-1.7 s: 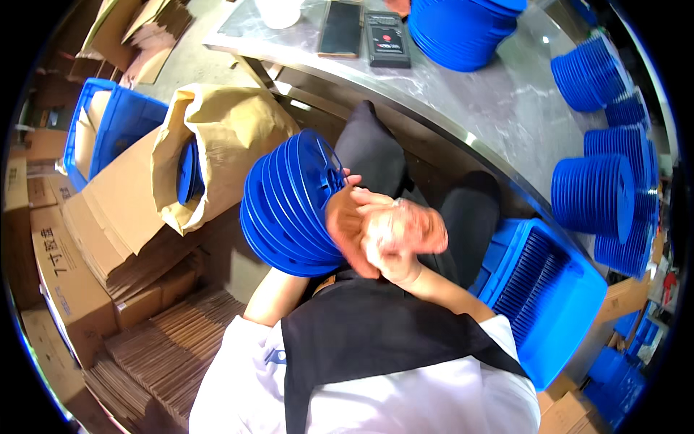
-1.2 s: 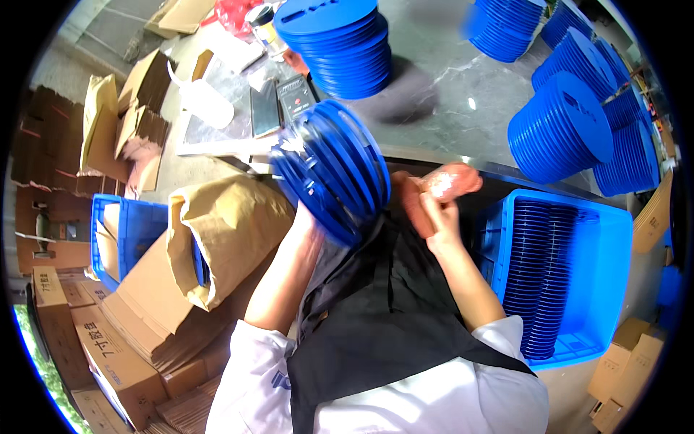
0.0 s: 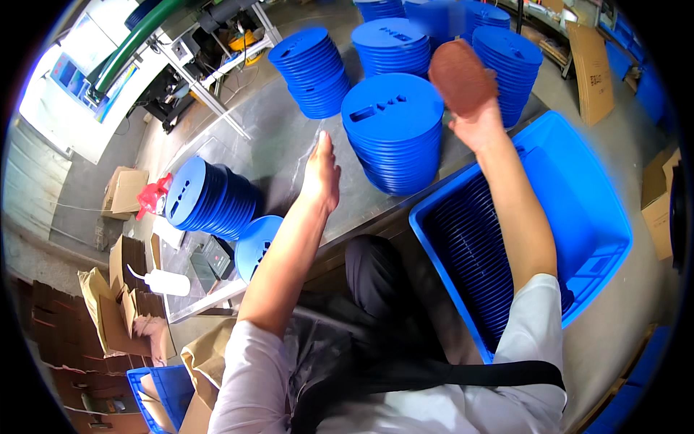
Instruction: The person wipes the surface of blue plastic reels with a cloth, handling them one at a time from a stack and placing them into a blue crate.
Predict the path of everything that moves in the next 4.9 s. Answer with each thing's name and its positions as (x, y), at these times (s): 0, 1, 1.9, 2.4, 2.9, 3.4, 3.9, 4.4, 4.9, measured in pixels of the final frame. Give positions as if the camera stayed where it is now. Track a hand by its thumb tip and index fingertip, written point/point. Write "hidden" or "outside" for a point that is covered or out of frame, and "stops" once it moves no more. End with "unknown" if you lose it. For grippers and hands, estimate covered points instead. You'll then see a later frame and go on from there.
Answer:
reddish-brown cloth wiping pad: (462, 78) (290, 332) (282, 346) (288, 388) (256, 295) (271, 425) (258, 330) (248, 320) (267, 339)
stack of blue plastic reels: (393, 115) (261, 345) (276, 350) (271, 344) (271, 346) (266, 339) (265, 360) (271, 357) (270, 360)
left hand: (322, 133)/(325, 139) (237, 374)/(236, 353) (278, 380)/(270, 370) (266, 391)/(268, 371) (272, 372)/(264, 366) (264, 375)/(259, 364) (257, 379)/(252, 371) (267, 383)/(263, 374) (271, 385)/(268, 376)
right hand: (481, 72)/(457, 66) (301, 325)/(274, 324) (284, 338)/(269, 335) (287, 375)/(275, 377) (251, 308)/(252, 302) (274, 418)/(256, 414) (262, 333)/(247, 319) (258, 325)/(245, 316) (267, 339)/(258, 333)

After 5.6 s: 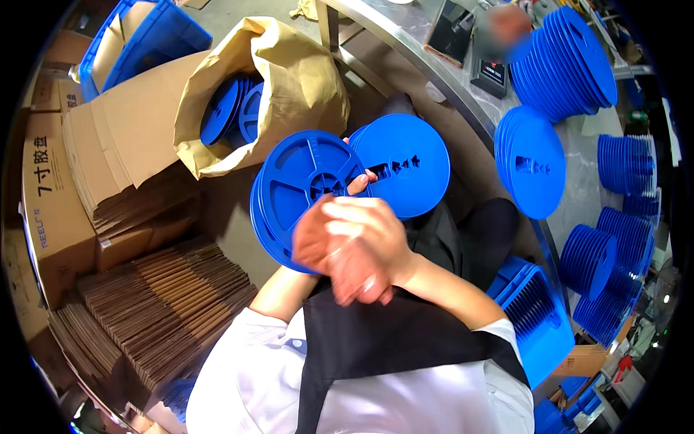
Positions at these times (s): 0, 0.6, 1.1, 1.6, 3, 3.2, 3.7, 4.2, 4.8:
reddish-brown cloth wiping pad: (338, 255) (451, 165) (425, 136) (413, 188) (430, 152) (373, 221) (350, 207) (448, 129) (325, 247)
stack of blue plastic reels: (397, 167) (380, 175) (386, 182) (374, 177) (336, 206) (323, 212) (314, 229) (328, 202) (335, 167)
left hand: (363, 190)/(352, 156) (351, 196)/(331, 162) (355, 204)/(348, 181) (353, 200)/(350, 181) (360, 201)/(357, 193) (357, 208)/(354, 199) (350, 202)/(352, 197) (353, 193)/(353, 181) (354, 204)/(354, 187)
right hand: (340, 255)/(334, 224) (443, 172)/(456, 158) (418, 147)/(425, 140) (413, 190)/(421, 175) (423, 169)/(437, 148) (385, 226)/(386, 205) (364, 207)/(357, 186) (439, 128)/(432, 129) (321, 245)/(319, 214)

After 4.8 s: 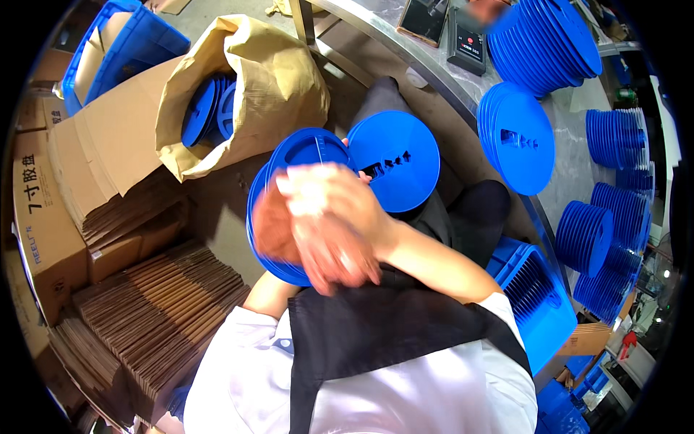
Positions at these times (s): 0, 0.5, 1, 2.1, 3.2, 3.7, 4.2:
reddish-brown cloth wiping pad: (307, 239) (433, 145) (407, 123) (376, 161) (389, 195) (342, 212) (442, 147)
stack of blue plastic reels: (314, 157) (291, 212) (288, 214) (292, 190) (283, 212) (276, 220) (281, 207)
left hand: (336, 193)/(335, 176) (336, 190)/(333, 177) (339, 195)/(333, 179) (349, 186)/(340, 155) (335, 190)/(338, 181) (331, 205)/(326, 187) (326, 187)/(313, 164)
right hand: (304, 238)/(299, 205) (422, 154)/(437, 134) (400, 136)/(411, 122) (360, 170)/(369, 152) (393, 200)/(399, 177) (355, 213)/(348, 195) (438, 149)/(423, 131)

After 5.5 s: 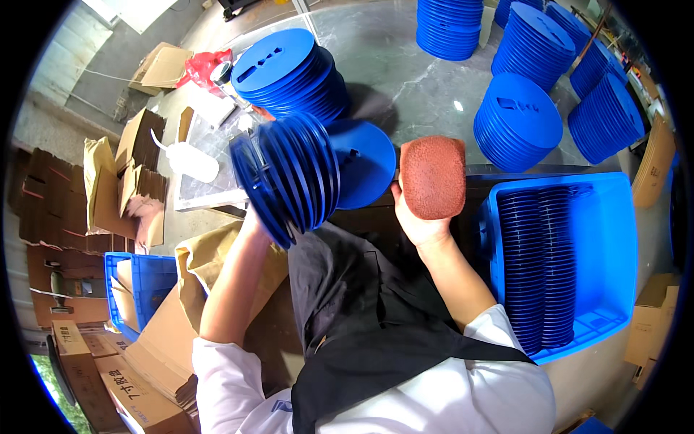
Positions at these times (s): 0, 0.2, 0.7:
reddish-brown cloth wiping pad: (433, 177) (413, 161) (400, 148)
stack of blue plastic reels: (286, 177) (319, 164) (322, 151)
left hand: (278, 179)/(291, 172) (289, 177)/(288, 164) (301, 168)/(293, 156)
right hand: (452, 177)/(427, 154) (442, 162)/(413, 139) (431, 145)/(400, 125)

